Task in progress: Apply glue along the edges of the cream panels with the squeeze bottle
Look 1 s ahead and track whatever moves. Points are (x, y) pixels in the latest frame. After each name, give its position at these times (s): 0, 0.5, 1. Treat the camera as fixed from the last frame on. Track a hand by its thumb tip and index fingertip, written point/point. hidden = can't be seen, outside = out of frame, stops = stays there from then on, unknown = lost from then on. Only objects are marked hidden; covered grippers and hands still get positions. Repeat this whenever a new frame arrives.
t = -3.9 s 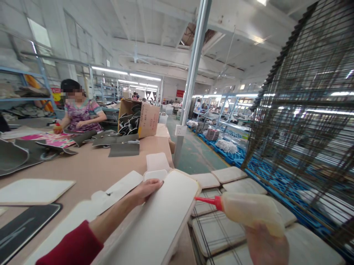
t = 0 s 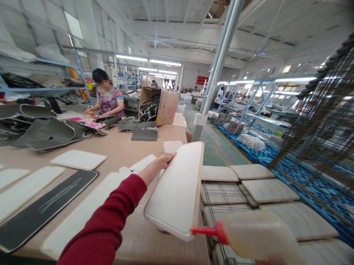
cream rounded rectangular panel: (178, 190) (178, 177) (183, 179)
left hand: (178, 154)/(180, 157) (168, 150)/(171, 152) (168, 149)/(169, 151)

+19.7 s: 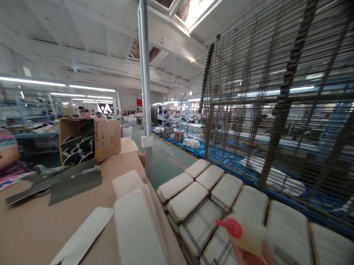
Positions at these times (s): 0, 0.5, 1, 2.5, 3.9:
squeeze glue bottle with red nozzle: hidden (284, 224) hidden (199, 200) (201, 202)

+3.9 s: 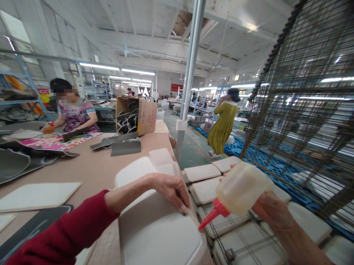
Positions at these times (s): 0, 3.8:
cream rounded rectangular panel: (158, 230) (143, 214)
left hand: (188, 217)/(190, 218) (164, 179)/(162, 184)

